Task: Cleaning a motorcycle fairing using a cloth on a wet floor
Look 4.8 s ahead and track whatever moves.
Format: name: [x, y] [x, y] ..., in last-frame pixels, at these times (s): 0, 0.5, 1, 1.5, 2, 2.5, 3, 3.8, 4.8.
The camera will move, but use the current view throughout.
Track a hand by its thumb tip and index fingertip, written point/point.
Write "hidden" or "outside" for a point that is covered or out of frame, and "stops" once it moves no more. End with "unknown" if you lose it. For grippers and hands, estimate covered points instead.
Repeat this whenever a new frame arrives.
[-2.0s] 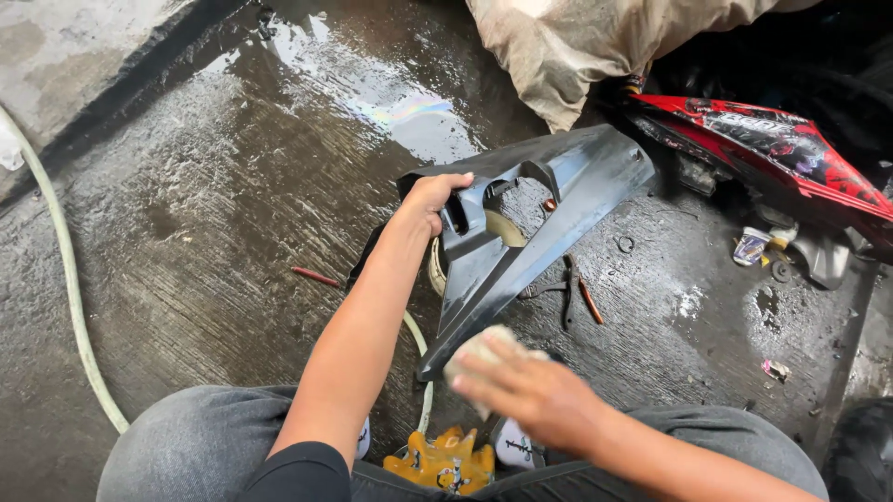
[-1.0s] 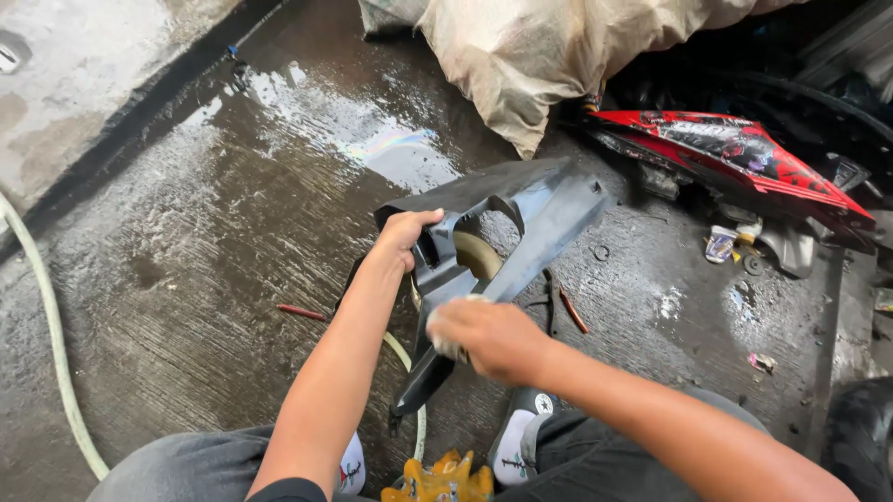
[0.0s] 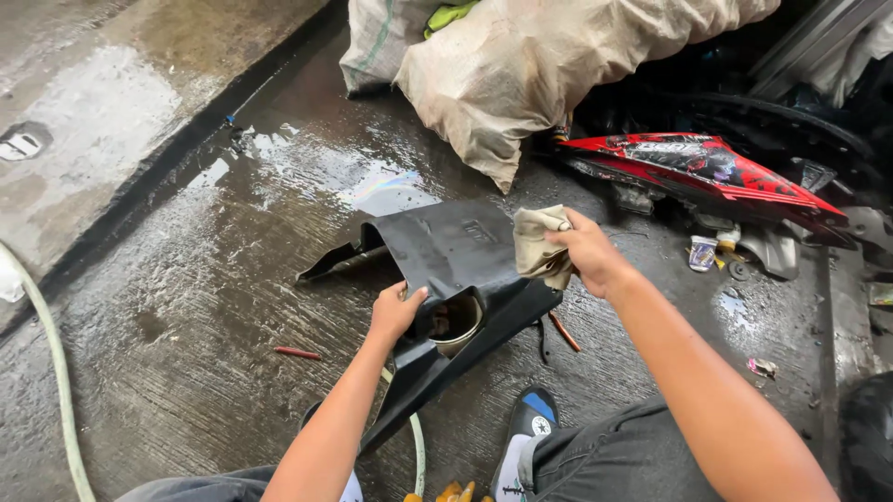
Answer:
black plastic fairing: [453, 286] [464, 279] [464, 279] [464, 279] [464, 279] [464, 279] [464, 279] [449, 266] [673, 167]
beige cloth: [540, 244] [473, 251] [489, 213] [542, 8] outside outside stops
left hand: [428, 289]/[409, 281] [462, 215]/[467, 229] [457, 200]/[454, 216] [428, 156]/[426, 146] [505, 39]/outside [498, 47]/[503, 9] [426, 140]/[417, 142] [404, 252]/[390, 240] [609, 163]/[588, 136]
right hand: [549, 238]/[543, 213] [476, 269]/[455, 252] [501, 216]/[487, 204] [558, 30]/[549, 9] [518, 18]/[519, 7] [538, 34]/[530, 9] [539, 200]/[538, 203] [423, 293]/[430, 300] [628, 230]/[632, 225]

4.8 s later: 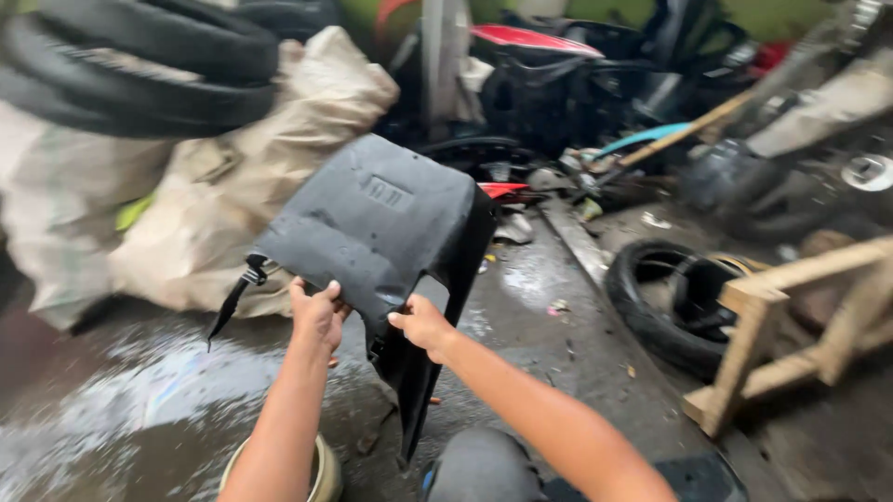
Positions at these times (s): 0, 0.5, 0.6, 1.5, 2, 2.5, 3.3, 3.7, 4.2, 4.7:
black plastic fairing: [384, 251] [557, 202] [599, 224] outside outside outside hidden hidden hidden hidden
left hand: [335, 280]/[306, 269] [516, 238]/[494, 221] [564, 253]/[539, 233] outside outside/[647, 498] [686, 496]/[674, 473] [248, 469]/[242, 451] outside [330, 367]/[328, 343] [395, 292]/[391, 283]
right hand: [387, 317]/[389, 309] [558, 298]/[563, 290] [607, 322]/[614, 312] outside outside outside [331, 435]/[328, 428] outside [367, 303]/[361, 303] [433, 251]/[429, 253]

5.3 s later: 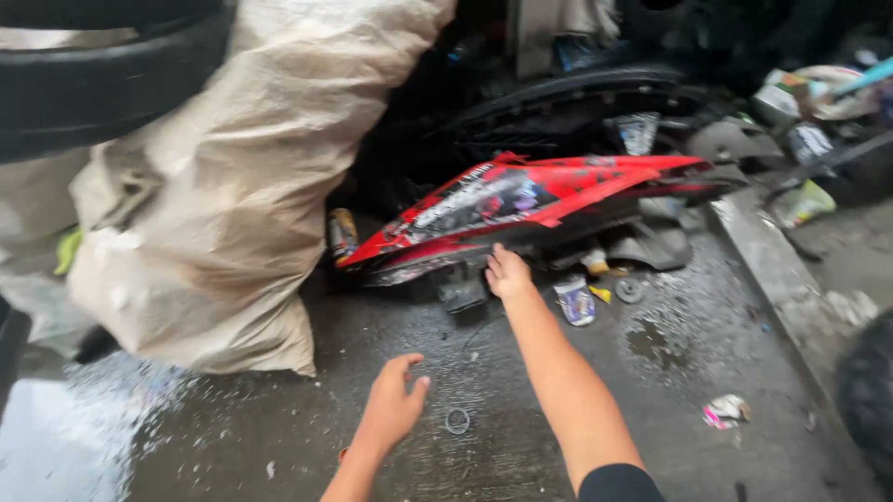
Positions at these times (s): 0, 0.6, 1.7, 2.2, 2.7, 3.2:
grey and red Vario panel: [502, 243] [521, 203] [501, 213] [511, 280] [503, 301] [503, 301]
left hand: [421, 384]/[418, 358] [409, 381]/[400, 349] [379, 353]/[348, 307] [417, 391]/[397, 344] [415, 412]/[401, 371] [397, 419]/[380, 383]
right hand: [501, 246]/[495, 244] [503, 203]/[509, 206] [481, 217]/[491, 221] [512, 302]/[520, 293] [524, 319]/[537, 315] [428, 230]/[424, 235]

